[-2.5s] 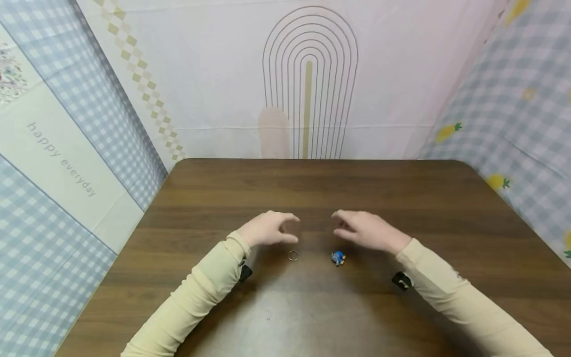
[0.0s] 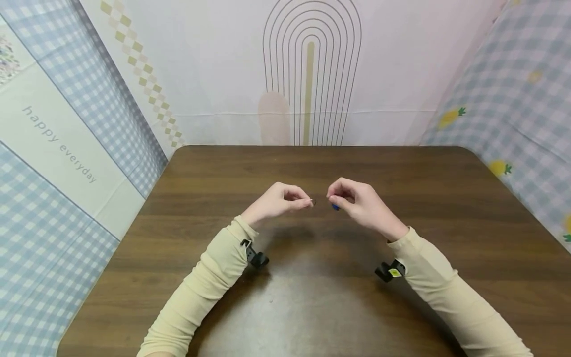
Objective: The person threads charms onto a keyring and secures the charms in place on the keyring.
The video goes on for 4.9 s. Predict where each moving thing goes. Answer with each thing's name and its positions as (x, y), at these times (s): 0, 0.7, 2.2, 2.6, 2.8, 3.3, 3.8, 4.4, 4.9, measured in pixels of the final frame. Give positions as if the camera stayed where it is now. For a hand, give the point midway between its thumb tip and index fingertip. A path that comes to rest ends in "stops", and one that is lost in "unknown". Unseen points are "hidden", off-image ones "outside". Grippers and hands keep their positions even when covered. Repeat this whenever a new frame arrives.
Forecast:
metal keyring: (312, 202) (317, 182) (319, 192) stops
left hand: (313, 205) (316, 187) (321, 192) (323, 184) stops

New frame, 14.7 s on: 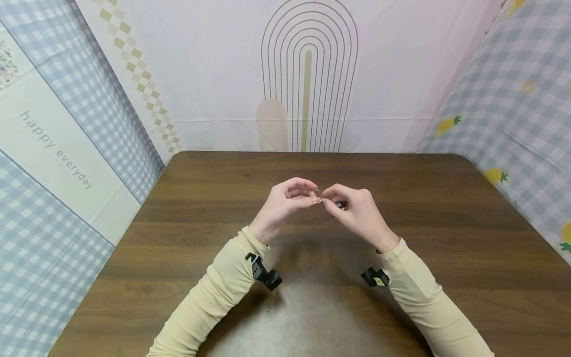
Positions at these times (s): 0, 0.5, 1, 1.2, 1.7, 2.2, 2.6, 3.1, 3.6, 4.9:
metal keyring: (318, 195) (317, 201) (319, 199) (317, 200) (320, 202) (317, 201) (320, 204) (316, 205) (315, 206) (300, 246)
small blue figure charm: (340, 204) (339, 206) (341, 205) (339, 207) (341, 207) (340, 207) (343, 206) (341, 209) (339, 210) (317, 245)
left hand: (318, 193) (318, 196) (317, 193) (315, 193) (320, 197) (319, 197) (320, 198) (316, 197) (315, 200) (302, 238)
right hand: (326, 200) (324, 202) (327, 200) (325, 202) (328, 205) (325, 202) (328, 203) (325, 205) (323, 208) (317, 249)

